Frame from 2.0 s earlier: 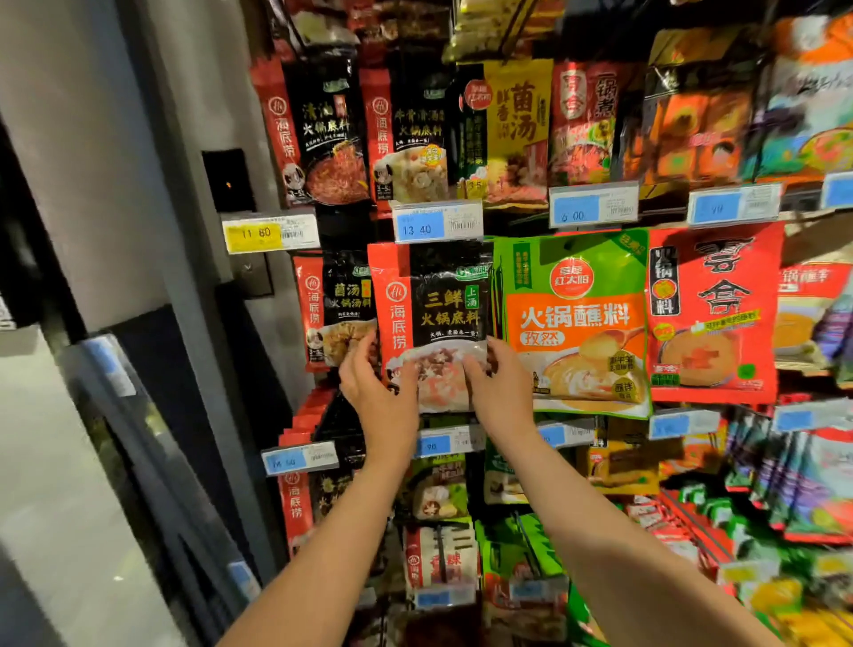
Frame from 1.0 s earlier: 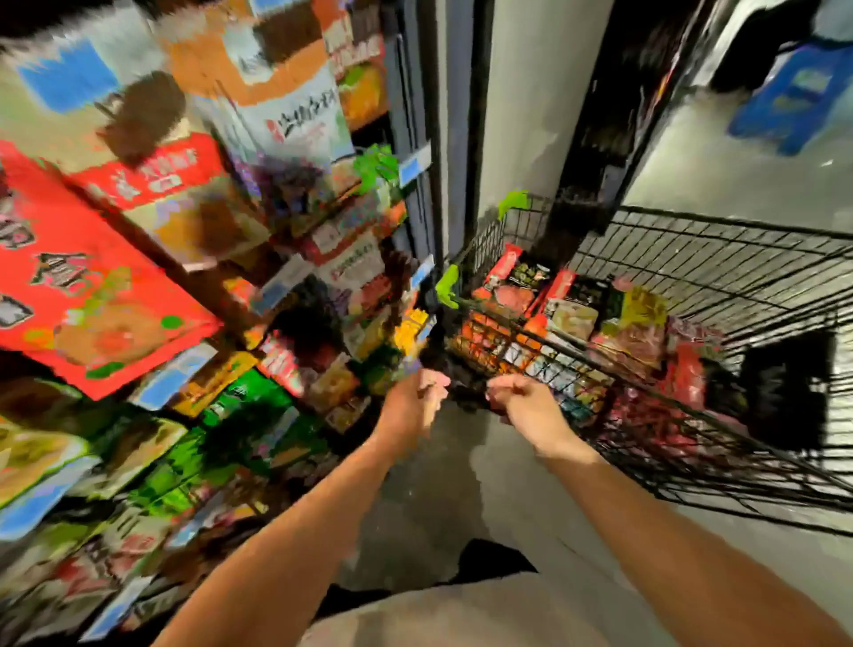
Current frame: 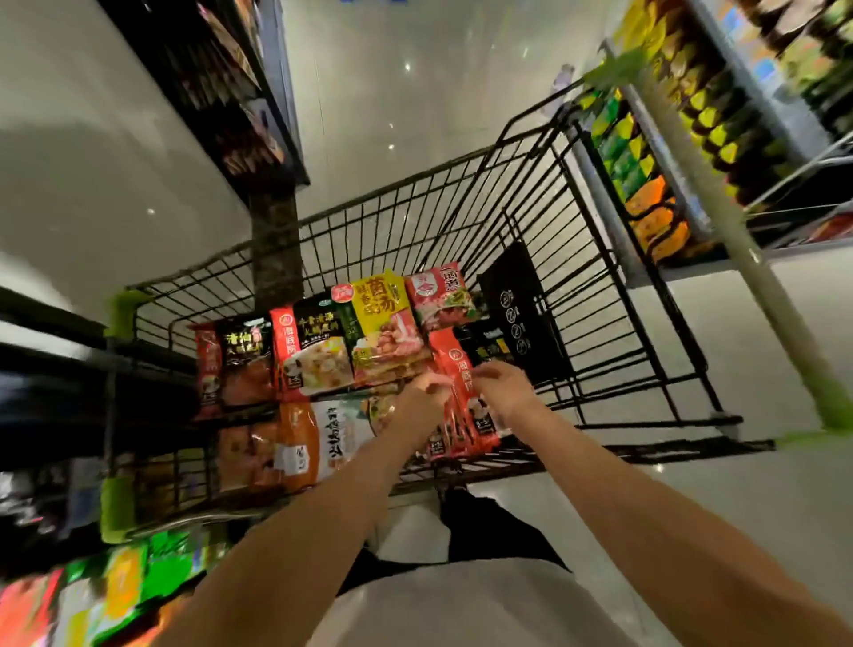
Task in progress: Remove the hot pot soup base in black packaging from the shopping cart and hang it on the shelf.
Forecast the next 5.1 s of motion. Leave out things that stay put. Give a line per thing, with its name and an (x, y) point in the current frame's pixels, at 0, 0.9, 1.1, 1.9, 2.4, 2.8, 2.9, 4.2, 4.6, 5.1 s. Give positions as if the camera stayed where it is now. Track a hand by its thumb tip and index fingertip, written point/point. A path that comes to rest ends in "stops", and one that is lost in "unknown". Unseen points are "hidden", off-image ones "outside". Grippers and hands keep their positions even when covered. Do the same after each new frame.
bunch of black mushroom hot pot soup base packets: (477, 374) (469, 372) (456, 368) (444, 380) (434, 382) (430, 364) (431, 364) (434, 377) (418, 372) (383, 348)
left hand: (444, 394)/(452, 394) (470, 393)/(445, 380) (460, 382)/(424, 380) (442, 377)/(412, 373) (426, 381)/(397, 381) (389, 372)/(361, 365) (389, 365)/(362, 363) (433, 372)/(398, 367) (413, 371)/(373, 370) (335, 372)/(294, 374)
right hand: (471, 386)/(470, 381) (484, 380)/(493, 365) (478, 375)/(491, 356) (489, 390)/(514, 379) (478, 390)/(495, 369) (480, 360)/(479, 351) (472, 356)/(466, 353) (480, 384)/(497, 377) (482, 371)/(487, 356) (445, 305)/(452, 284)

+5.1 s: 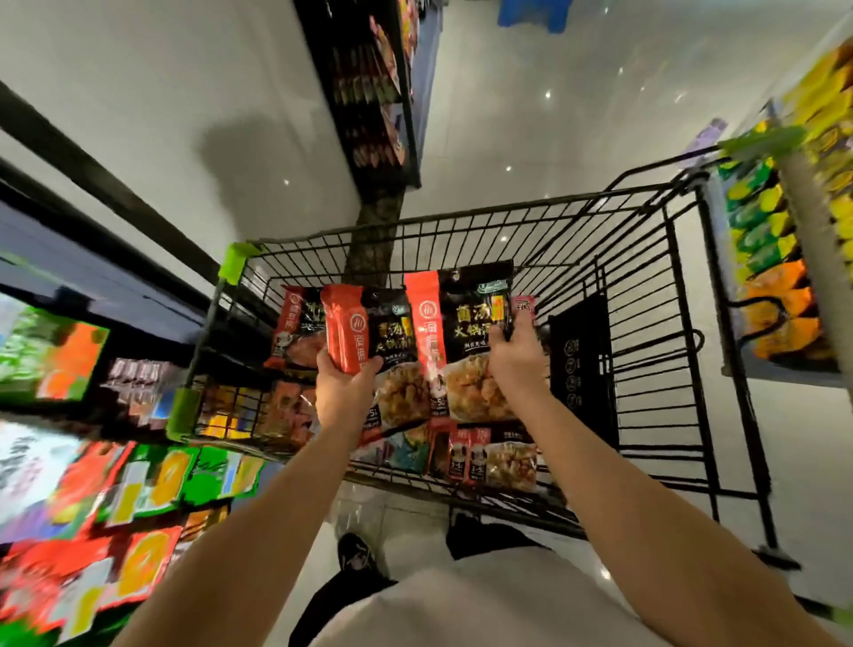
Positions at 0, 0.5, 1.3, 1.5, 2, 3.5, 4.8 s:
bunch of black mushroom hot pot soup base packets: (426, 350) (203, 443) outside outside hidden hidden hidden
left hand: (378, 358)/(343, 349) (109, 443)/(161, 429) outside outside unknown
right hand: (496, 326)/(511, 308) (149, 455)/(206, 397) outside outside unknown

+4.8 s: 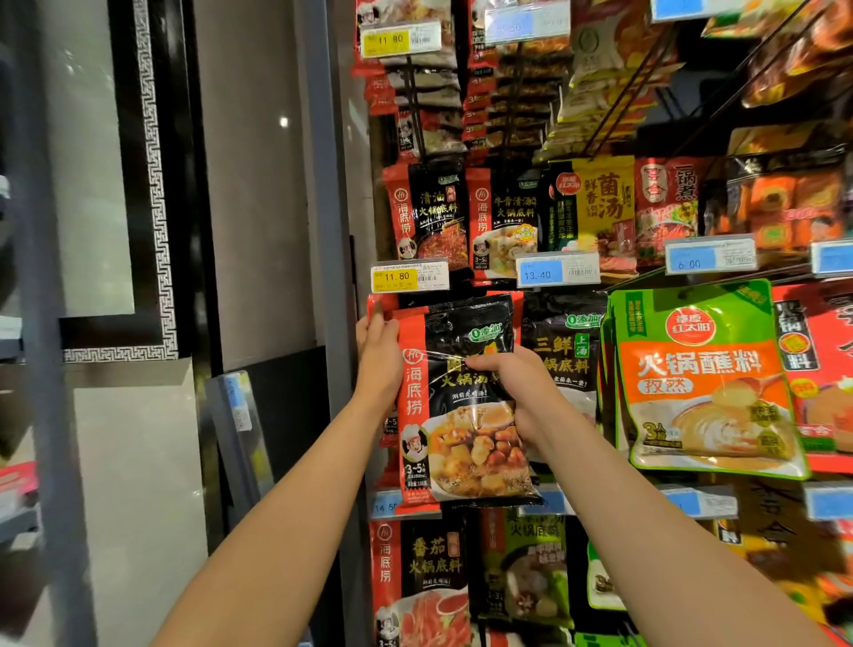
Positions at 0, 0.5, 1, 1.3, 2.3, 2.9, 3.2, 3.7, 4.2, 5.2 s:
left hand: (392, 318)/(394, 303) (394, 319)/(381, 297) (388, 305)/(393, 299) (394, 315)/(390, 312) (399, 329)/(407, 334) (394, 347)/(383, 332) (401, 326)/(386, 306) (392, 309)/(383, 294) (394, 310)/(398, 307) (391, 314)/(389, 296)
right hand: (457, 354)/(478, 339) (463, 369)/(481, 348) (468, 346)/(498, 331) (469, 348)/(497, 336) (460, 361)/(494, 343) (467, 368)/(487, 345) (464, 372)/(479, 346) (461, 356)/(470, 325) (465, 351)/(474, 323) (455, 362)/(455, 335)

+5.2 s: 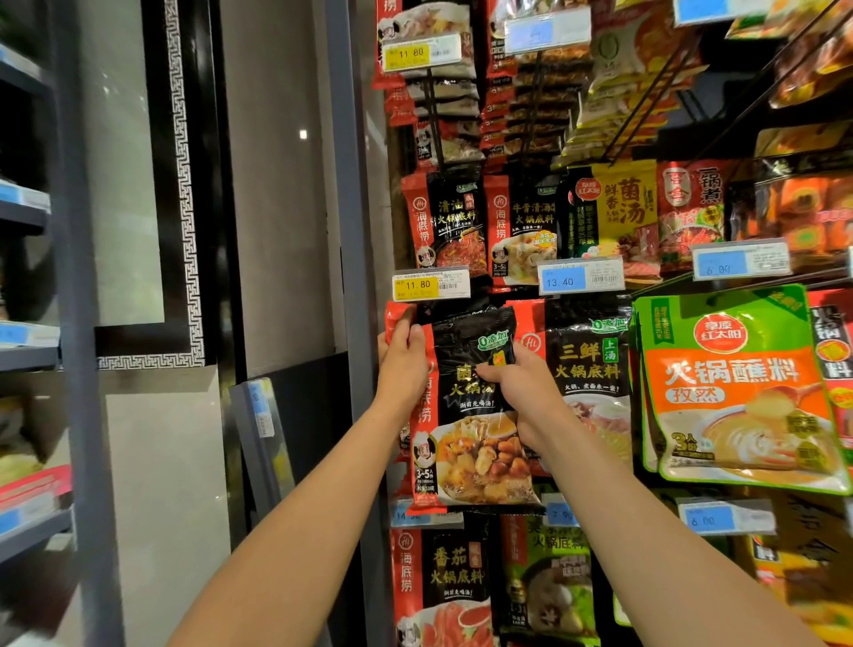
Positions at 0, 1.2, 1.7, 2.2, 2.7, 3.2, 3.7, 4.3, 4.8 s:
bunch of black mushroom hot pot soup base packets: (469, 407) (469, 403) (468, 412) (474, 400) (477, 406) (472, 398) (483, 397) (457, 384) (453, 374)
left hand: (412, 323)/(410, 305) (425, 322)/(419, 300) (430, 333)/(436, 317) (434, 323)/(432, 296) (428, 334)/(420, 315) (419, 341)/(422, 337) (429, 348)/(428, 342) (420, 313)/(421, 330) (425, 300)/(423, 320)
right hand: (477, 371)/(477, 344) (478, 368)/(481, 343) (478, 378)/(478, 352) (487, 362)/(498, 332) (485, 365)/(509, 339) (490, 353)/(521, 334) (492, 354)/(515, 343) (469, 331)/(491, 317) (467, 329)/(462, 328)

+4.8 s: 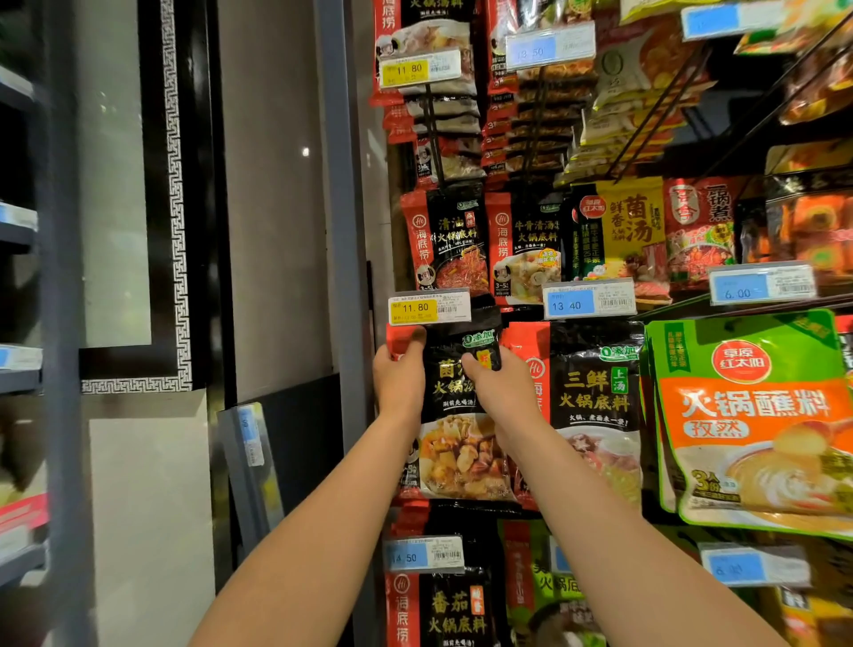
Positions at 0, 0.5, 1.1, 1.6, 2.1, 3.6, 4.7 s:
left hand: (423, 323)/(421, 344) (437, 381)/(413, 375) (441, 390)/(411, 379) (441, 393)/(414, 380) (451, 433)/(438, 420) unknown
right hand: (468, 355)/(463, 353) (472, 412)/(497, 384) (476, 408)/(499, 384) (476, 415)/(493, 388) (461, 411)/(490, 409) unknown

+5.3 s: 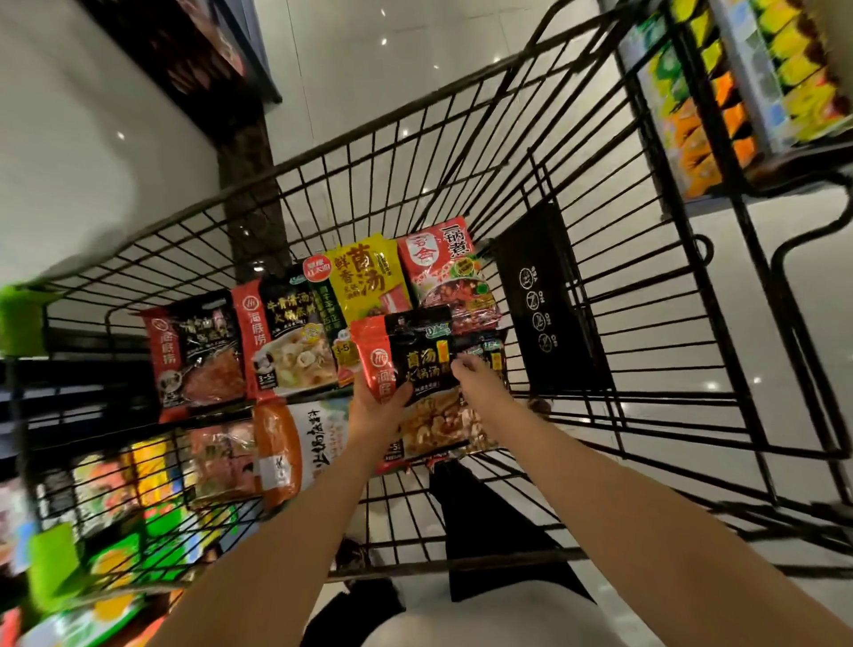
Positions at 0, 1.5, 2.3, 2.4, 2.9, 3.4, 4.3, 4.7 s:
bunch of black mushroom hot pot soup base packets: (420, 387) (425, 375) (445, 378) (446, 377) (410, 375) (449, 389) (382, 364) (72, 627)
left hand: (410, 380)/(375, 364) (386, 338)/(370, 337) (440, 371)/(403, 355) (440, 370)/(402, 354) (402, 365)/(364, 352) (440, 380)/(401, 365) (339, 349)/(293, 336) outside/(22, 508)
right hand: (456, 360)/(459, 355) (463, 341)/(464, 324) (483, 374)/(491, 369) (483, 374)/(492, 371) (490, 368)/(475, 365) (476, 378)/(491, 367) (435, 320)/(471, 290) (77, 562)/(167, 421)

